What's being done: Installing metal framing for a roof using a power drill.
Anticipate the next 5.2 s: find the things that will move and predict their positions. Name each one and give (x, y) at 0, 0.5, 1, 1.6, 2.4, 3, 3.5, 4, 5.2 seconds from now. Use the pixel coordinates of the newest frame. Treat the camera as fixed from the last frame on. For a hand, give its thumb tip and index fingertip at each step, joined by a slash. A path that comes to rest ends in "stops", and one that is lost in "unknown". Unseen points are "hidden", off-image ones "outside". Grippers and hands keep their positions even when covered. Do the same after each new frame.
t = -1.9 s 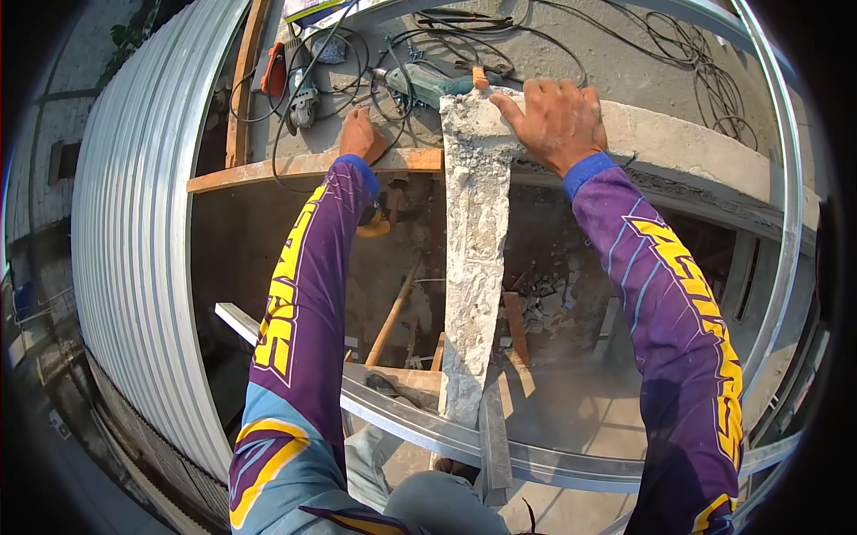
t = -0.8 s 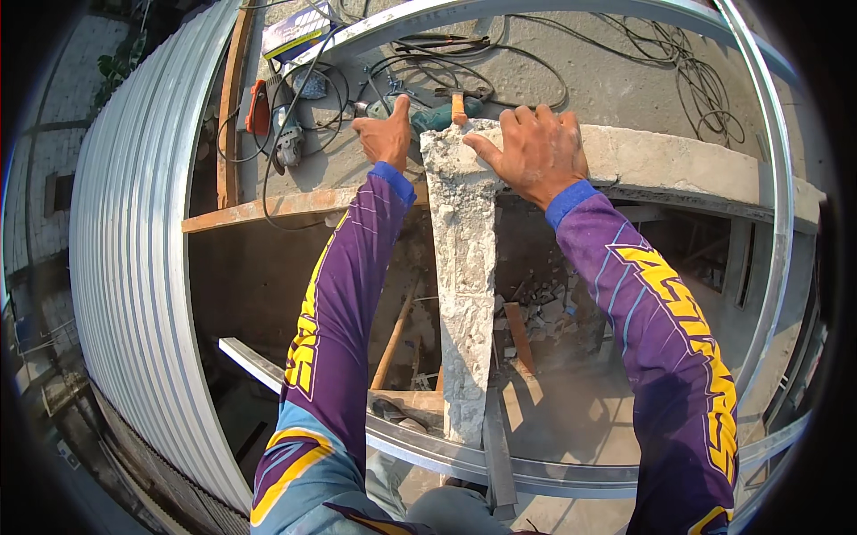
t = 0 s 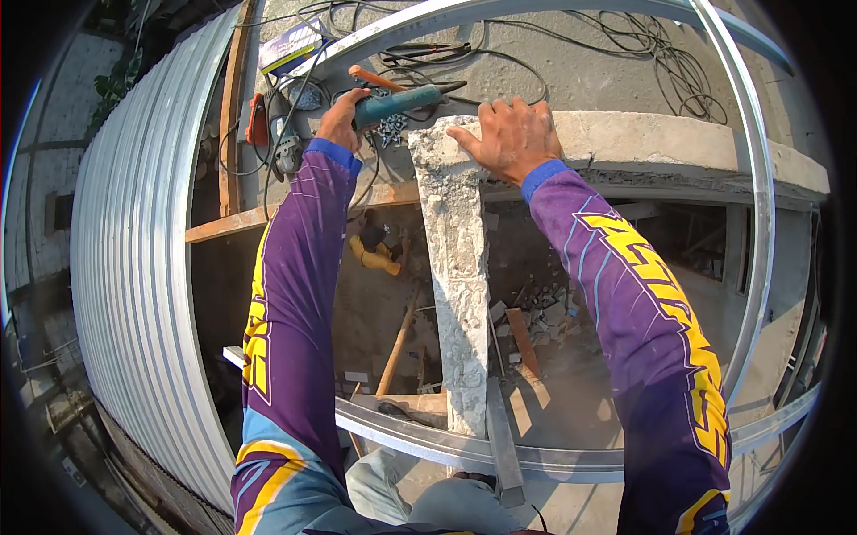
teal corded power drill: (380, 107) (236, 273) (292, 505) outside (618, 399) (633, 399) (619, 415) (614, 412) (620, 398)
small hex-head screw: hidden hidden hidden hidden hidden (562, 338) (577, 295) (582, 318) (558, 361)
left hand: (366, 82)/(364, 97) (226, 219)/(244, 227) (288, 469)/(297, 440) (307, 459)/(288, 425) (591, 356)/(582, 287) (586, 329)/(585, 321) (573, 285)/(576, 278) (581, 303)/(583, 299) (548, 365)/(541, 359)
right hand: (456, 130)/(493, 121) (456, 121)/(492, 114) (493, 137)/(513, 89) (522, 511)/(518, 501) (549, 398)/(608, 345) (604, 400)/(618, 370) (586, 425)/(588, 402) (586, 427)/(587, 401) (626, 421)/(625, 389)

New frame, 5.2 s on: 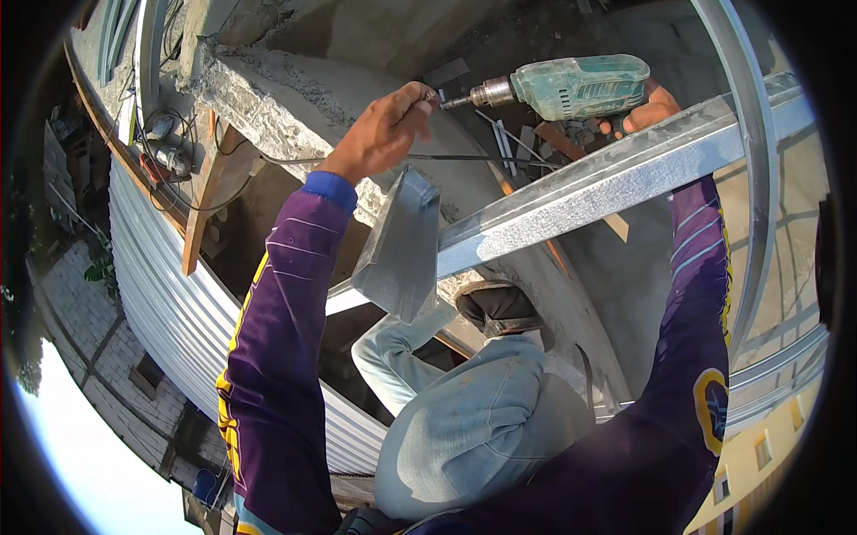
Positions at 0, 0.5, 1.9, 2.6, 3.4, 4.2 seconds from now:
teal corded power drill: (578, 87) (558, 97) (535, 111) (529, 111) (521, 111) (531, 109)
small hex-head screw: (438, 96) (430, 139) (439, 173) (435, 179) (432, 178) hidden
left hand: (421, 108)/(419, 109) (432, 141)/(432, 149) (440, 179)/(436, 170) (433, 185)/(434, 186) (429, 189)/(430, 187) (446, 179)/(451, 174)
right hand: (632, 123)/(596, 83) (618, 126)/(582, 101) (589, 126)/(557, 114) (570, 122)/(549, 119) (565, 120)/(545, 119) (574, 125)/(561, 120)

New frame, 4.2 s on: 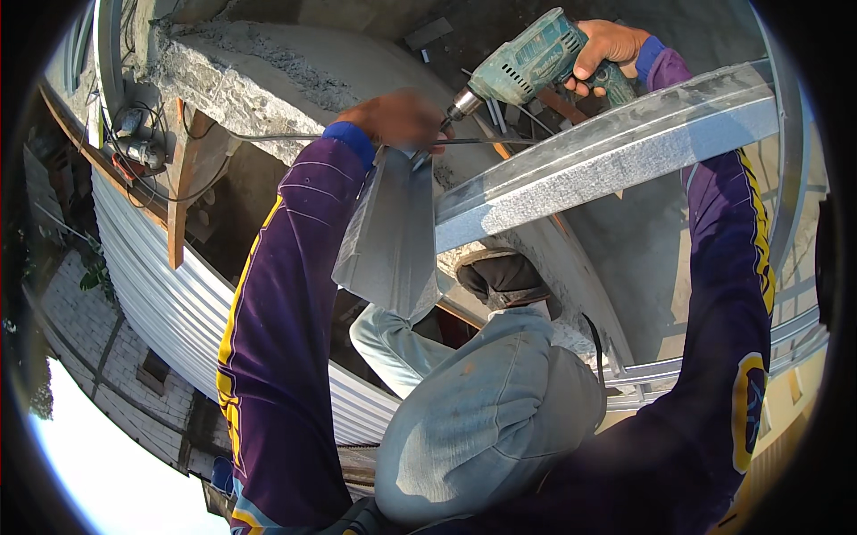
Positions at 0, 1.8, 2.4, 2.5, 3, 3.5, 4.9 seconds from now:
teal corded power drill: (529, 62) (526, 59) (523, 59) (523, 57) (531, 54) (574, 73) (644, 139)
left hand: (437, 141)/(442, 135) (454, 133)/(440, 148) (450, 134)/(439, 146) (451, 132)/(439, 146) (442, 132)/(442, 135) (421, 145)/(441, 150) (295, 167)/(285, 151)
right hand: (579, 79)/(563, 74) (571, 73)/(546, 63) (570, 72)/(545, 63) (569, 70)/(542, 61) (580, 70)/(555, 58) (610, 100)/(608, 78) (652, 169)/(653, 168)

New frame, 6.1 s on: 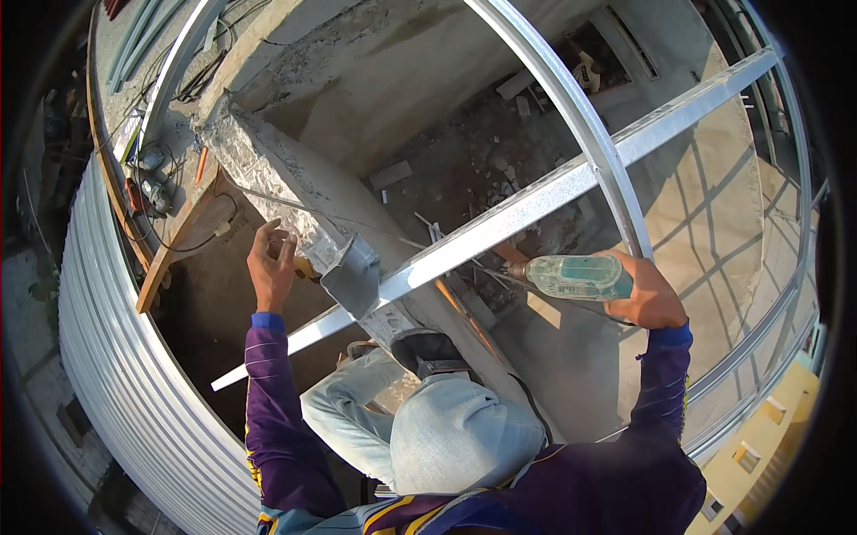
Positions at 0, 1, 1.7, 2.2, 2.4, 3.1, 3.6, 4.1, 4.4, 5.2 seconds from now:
teal corded power drill: (578, 277) (593, 34) (573, 50) (586, 60) (619, 72) (695, 107) (676, 99) (566, 60) (562, 26) (554, 14)
left hand: (293, 236)/(282, 221) (315, 235)/(284, 225) (321, 242)/(274, 220) (312, 250)/(279, 224) (246, 196)/(243, 214) (204, 148)/(201, 150) (181, 147)/(177, 147) (228, 460)/(227, 455) (202, 470)/(196, 466) (266, 404)/(260, 393)
right hand: (609, 302)/(597, 262) (622, 85)/(595, 74) (594, 97)/(581, 69) (606, 107)/(595, 80) (635, 119)/(622, 98) (712, 161)/(695, 151) (694, 163)/(678, 153) (587, 106)/(575, 82) (579, 76)/(566, 56) (581, 59)/(564, 49)

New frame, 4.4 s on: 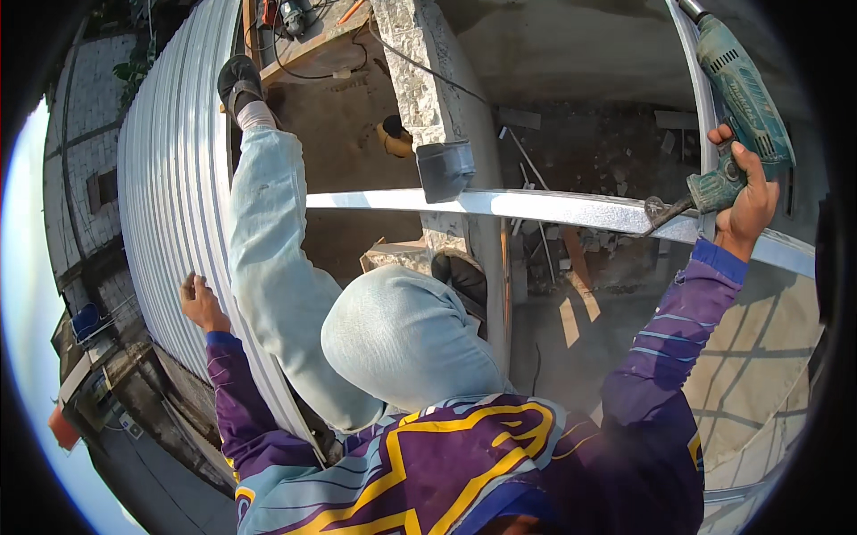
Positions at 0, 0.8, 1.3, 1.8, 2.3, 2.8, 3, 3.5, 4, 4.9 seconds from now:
teal corded power drill: (743, 96) (741, 82) (756, 129) (613, 332) (604, 211) (590, 200) (592, 202) (568, 184) (550, 170) (548, 170)
small hex-head screw: hidden (293, 240) (366, 206) (383, 91) (509, 113) (505, 125) (506, 129) (468, 166) (468, 169) (467, 173)
left hand: (198, 277)/(194, 271) (296, 244)/(296, 232) (369, 210)/(369, 202) (387, 99)/(387, 84) (507, 115)/(508, 108) (507, 129)/(504, 126) (508, 132)/(506, 130) (455, 110)/(458, 101) (437, 228)/(446, 162) (435, 115)/(397, 108)
right hand: (734, 147)/(733, 123) (743, 135)/(733, 116) (744, 170)/(740, 147) (603, 369)/(617, 325) (604, 260)/(605, 234) (598, 246)/(608, 225) (601, 243)/(614, 226) (598, 203)/(601, 187) (579, 200)/(562, 186) (578, 196)/(560, 182)

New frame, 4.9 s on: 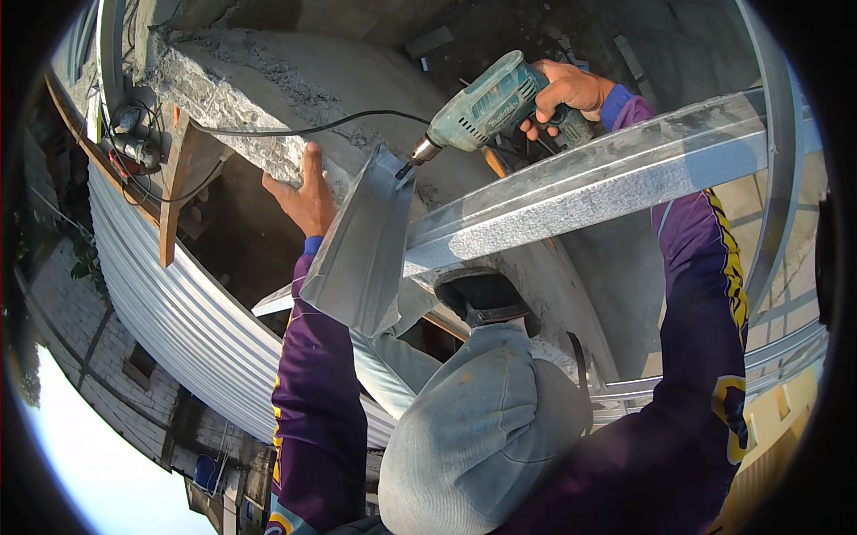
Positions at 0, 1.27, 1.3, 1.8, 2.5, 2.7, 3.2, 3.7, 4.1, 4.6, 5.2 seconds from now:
teal corded power drill: (487, 104) (475, 94) (477, 95) (477, 92) (475, 90) (475, 91) (473, 92) (475, 100) (475, 100) (478, 99) (483, 101)
right hand: (545, 116)/(512, 108) (522, 109)/(508, 105) (522, 108)/(507, 104) (525, 107)/(509, 102) (523, 106)/(510, 101) (524, 109)/(510, 102) (521, 106)/(509, 101) (525, 113)/(496, 108) (524, 112)/(502, 109) (527, 107)/(507, 110) (534, 112)/(506, 113)

